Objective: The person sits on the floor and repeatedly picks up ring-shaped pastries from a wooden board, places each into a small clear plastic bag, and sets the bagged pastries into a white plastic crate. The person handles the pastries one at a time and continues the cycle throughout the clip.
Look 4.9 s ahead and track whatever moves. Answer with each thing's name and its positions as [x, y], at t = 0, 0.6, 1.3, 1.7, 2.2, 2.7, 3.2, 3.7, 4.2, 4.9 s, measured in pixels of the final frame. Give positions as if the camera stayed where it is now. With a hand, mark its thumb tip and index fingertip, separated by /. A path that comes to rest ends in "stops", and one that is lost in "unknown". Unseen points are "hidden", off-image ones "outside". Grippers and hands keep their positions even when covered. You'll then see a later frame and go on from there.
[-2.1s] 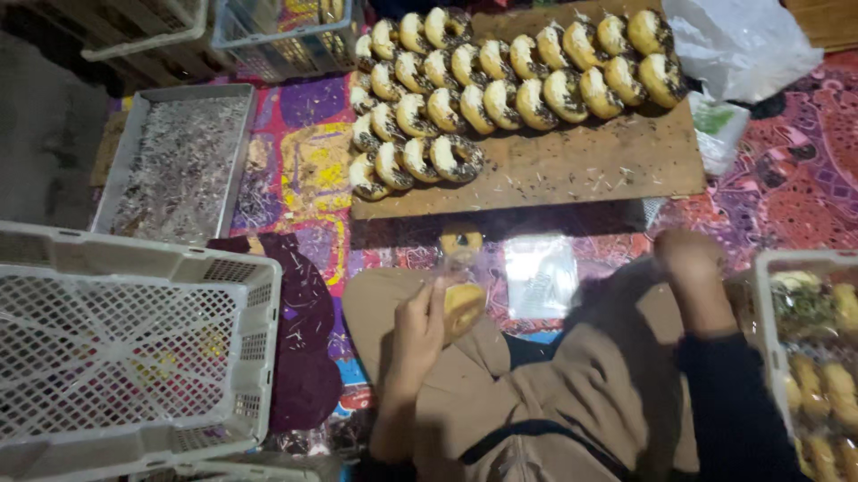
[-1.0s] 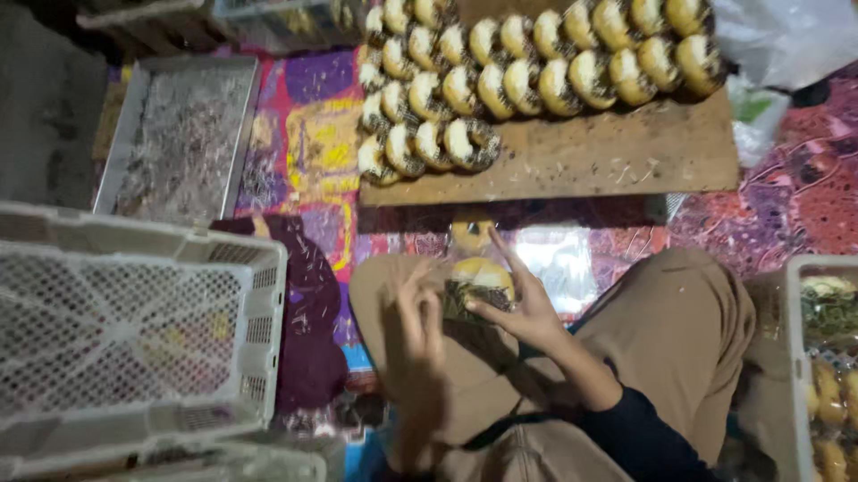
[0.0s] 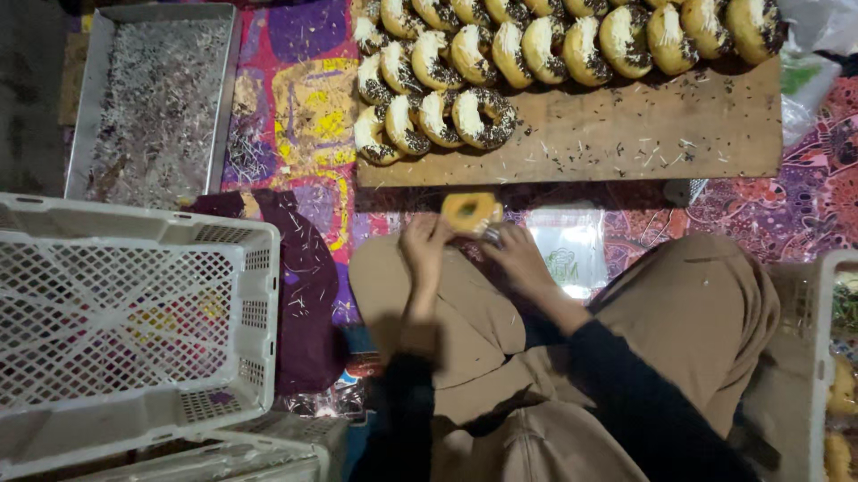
bagged ring pastry: [471, 213] [482, 291] [412, 286] [463, 217] [488, 218] [486, 226] [484, 235] stops
ring pastry with sprinkles: [483, 118] [483, 118] [483, 118] [483, 118] [483, 118] [483, 118] [501, 125] [528, 128] [528, 223] [526, 256]
small clear plastic bag: hidden hidden hidden hidden [557, 255] [521, 223] [416, 231] [423, 219] [462, 217] [483, 252]
left hand: [443, 223]/[439, 222] [430, 256]/[452, 246] [392, 294]/[391, 312] [438, 227]/[432, 225] [520, 211]/[468, 195] [491, 227]/[468, 186] [380, 214]/[389, 208] [387, 211]/[404, 205] [426, 209]/[439, 195] [412, 232]/[436, 216]
right hand: [494, 261]/[487, 245] [503, 251]/[497, 251] [449, 279]/[449, 285] [543, 253]/[547, 243] [565, 254]/[569, 255] [520, 247]/[518, 204] [494, 152]/[549, 74] [509, 155]/[553, 124] [525, 260]/[555, 227] [545, 295]/[552, 234]

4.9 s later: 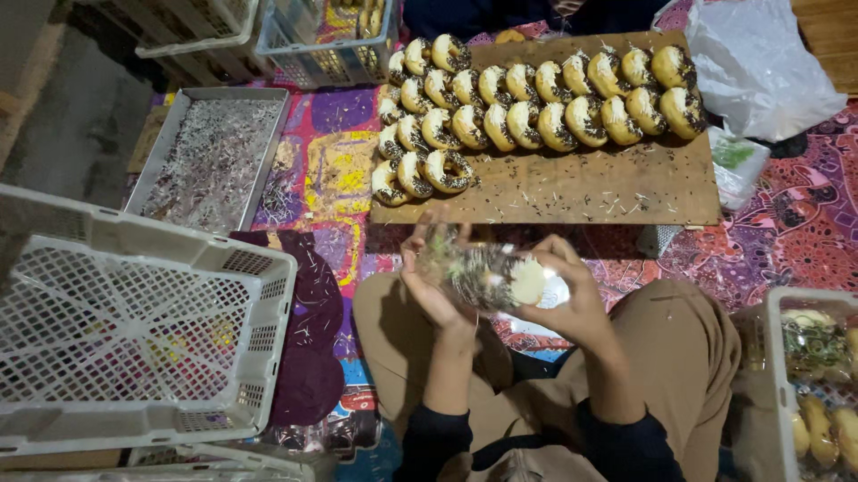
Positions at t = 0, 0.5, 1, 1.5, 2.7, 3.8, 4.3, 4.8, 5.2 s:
ring pastry with sprinkles: [501, 278] [461, 257] [456, 266] [523, 339] [480, 324] [468, 349] [468, 357] [449, 375] [433, 340]
small clear plastic bag: [463, 268] [448, 254] [457, 264] [522, 333] [480, 309] [465, 342] [464, 351] [446, 367] [431, 335]
left hand: [405, 250]/[426, 237] [435, 268]/[459, 213] [434, 260]/[460, 227] [502, 304]/[517, 294] [460, 300]/[460, 266] [440, 298]/[459, 299] [427, 318]/[437, 328] [402, 327]/[415, 341] [394, 302]/[396, 304]
right hand: [514, 306]/[519, 254] [475, 297]/[496, 244] [494, 297]/[512, 257] [518, 299]/[513, 283] [488, 299]/[487, 271] [459, 359]/[469, 290] [467, 359]/[475, 291] [467, 341]/[455, 316] [455, 288]/[452, 301]

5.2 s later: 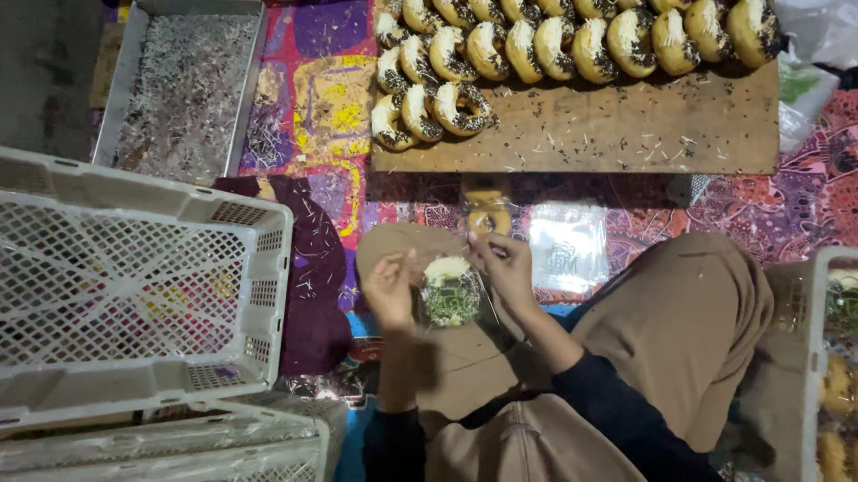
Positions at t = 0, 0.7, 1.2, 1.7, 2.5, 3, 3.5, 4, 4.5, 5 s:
bagged ring pastry: [488, 222] [490, 222] hidden hidden [505, 274] [505, 274] [510, 279] [417, 240] [422, 241] [416, 257]
bagged ring pastry: [485, 197] [485, 197] [485, 197] [485, 197] [485, 197] [485, 197] [485, 197] [490, 216] [473, 221] [436, 296]
bagged ring pastry: hidden hidden [494, 208] [494, 208] [494, 208] [494, 208] [494, 208] [486, 211] [487, 218] [440, 273]
ring pastry with sprinkles: [450, 291] [465, 269] [495, 249] [434, 269] [437, 298] [462, 277] [504, 259] [417, 260] [420, 257] [420, 272]
small clear plastic bag: [450, 288] [465, 269] [495, 245] [434, 269] [437, 298] [462, 277] [504, 259] [417, 260] [420, 257] [420, 272]
left hand: [411, 255]/[412, 257] [437, 274]/[428, 270] [473, 216]/[478, 212] [408, 274]/[405, 275] [410, 311]/[408, 314] [452, 289]/[448, 270] [505, 254]/[479, 243] [419, 256]/[410, 242] [415, 252]/[411, 247] [430, 301]/[406, 259]
right hand: [475, 239]/[471, 252] [520, 209]/[506, 198] [526, 214]/[522, 213] [465, 261]/[463, 259] [451, 318]/[462, 298] [489, 284]/[487, 281] [524, 275]/[516, 273] [501, 200]/[509, 198] [472, 227]/[506, 208] [433, 315]/[444, 243]

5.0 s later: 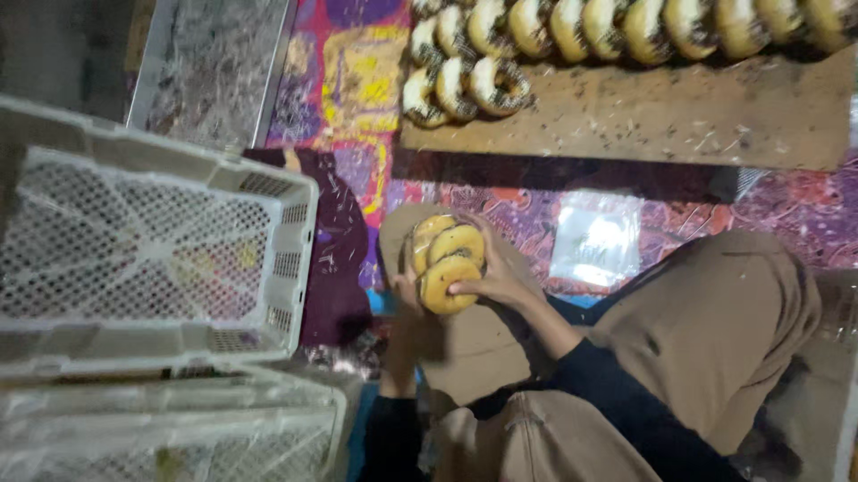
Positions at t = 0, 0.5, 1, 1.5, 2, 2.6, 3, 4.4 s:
bagged ring pastry: [432, 230] [422, 270] [441, 277] outside outside hidden hidden hidden
bagged ring pastry: [450, 284] [444, 331] [446, 342] [805, 460] outside hidden hidden hidden
bagged ring pastry: [456, 249] [436, 311] [446, 320] outside outside hidden hidden hidden
ring pastry with sprinkles: [434, 246] [430, 291] [443, 298] outside outside hidden hidden hidden
ring pastry with sprinkles: [500, 86] [500, 86] [500, 86] [500, 86] [500, 86] [500, 86] [500, 86] [561, 93]
small clear plastic bag: [434, 246] [430, 291] [443, 298] outside outside hidden hidden hidden
small clear plastic bag: hidden hidden hidden [642, 240] [642, 240] [642, 240] [604, 233] [446, 185]
left hand: [444, 279]/[420, 232] [429, 370]/[395, 286] [435, 343]/[415, 280] [638, 386]/[669, 291] [630, 289]/[639, 273] [559, 267]/[561, 256] [524, 260]/[523, 247] [418, 175]/[435, 166]
right hand: [446, 292]/[462, 216] [449, 340]/[458, 249] [448, 347]/[442, 281] [778, 463]/outside outside [690, 271]/[704, 258] [602, 225]/[605, 227] [542, 122]/[591, 90]

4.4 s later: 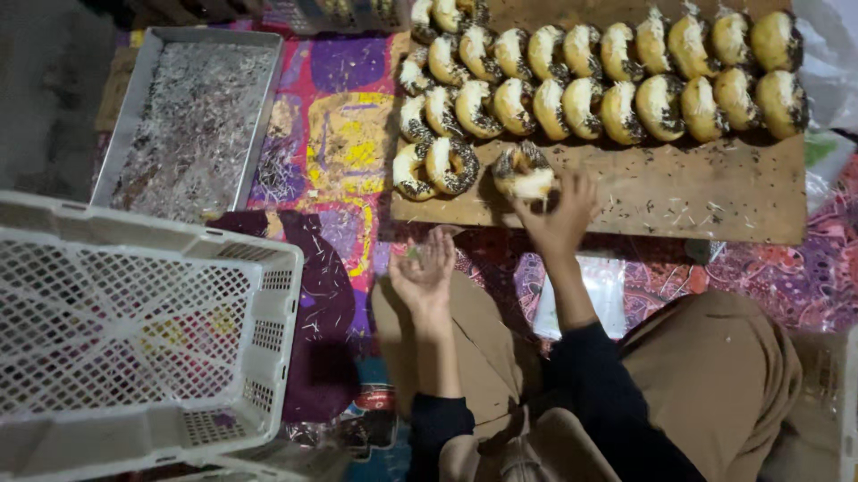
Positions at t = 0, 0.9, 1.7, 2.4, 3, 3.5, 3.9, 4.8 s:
ring pastry with sprinkles: [526, 177] [546, 384] [474, 340] [463, 329] [493, 258] [503, 255] stops
ring pastry with sprinkles: [452, 165] [452, 165] [452, 165] [452, 165] [452, 165] [452, 165] [440, 165] [462, 281]
small clear plastic bag: [421, 260] [544, 379] [473, 343] [463, 324] [494, 258] [504, 259] stops
small clear plastic bag: hidden hidden hidden hidden [565, 301] [606, 272] [359, 269] [431, 282]
left hand: [393, 252]/[409, 241] [527, 321]/[519, 312] [466, 351]/[454, 313] [431, 300]/[431, 299] [477, 249]/[467, 251] [603, 327]/[587, 278] [319, 265]/[335, 254] [393, 271]/[408, 227]
right hand: [510, 201]/[553, 174] [529, 351]/[525, 331] [600, 349]/[643, 267] [494, 275]/[490, 284] [564, 294]/[579, 275] [573, 283]/[589, 246] [420, 173]/[480, 134] [458, 316]/[479, 273]

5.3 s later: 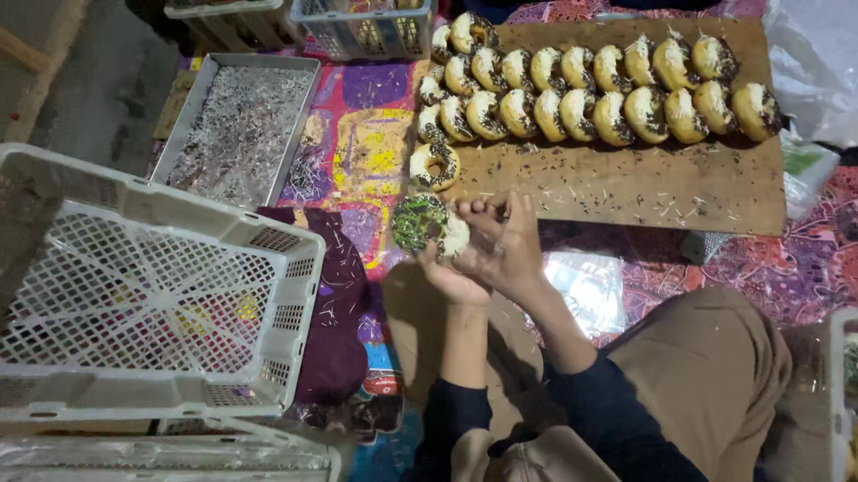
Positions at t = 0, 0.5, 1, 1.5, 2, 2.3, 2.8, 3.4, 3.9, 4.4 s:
ring pastry with sprinkles: [436, 230] [548, 344] [559, 380] [488, 306] [489, 335] [473, 305] [500, 252] [512, 252] [512, 252] hidden
ring pastry with sprinkles: [434, 166] [434, 166] [434, 166] [434, 166] [434, 166] [434, 166] [434, 166] [434, 166] [429, 174] [485, 168]
small clear plastic bag: [432, 228] [549, 340] [566, 377] [489, 301] [491, 335] [474, 301] [500, 252] [512, 252] [512, 252] hidden
small clear plastic bag: hidden hidden hidden hidden hidden hidden [570, 297] [615, 274] [368, 273] [390, 259]
left hand: [423, 245]/[444, 200] [532, 279]/[552, 281] [545, 326]/[559, 313] [463, 281]/[471, 272] [459, 286]/[460, 292] [443, 271]/[440, 276] [479, 249]/[471, 255] [619, 308]/[616, 283] [343, 265]/[357, 257] [356, 253]/[377, 240]
right hand: [459, 262]/[466, 216] [535, 288]/[535, 271] [573, 326]/[567, 300] [712, 275]/[723, 271] [494, 338]/[504, 267] [503, 264]/[497, 278] [572, 290]/[583, 280] [603, 313]/[604, 276] [411, 191]/[455, 163] [475, 206]/[525, 159]

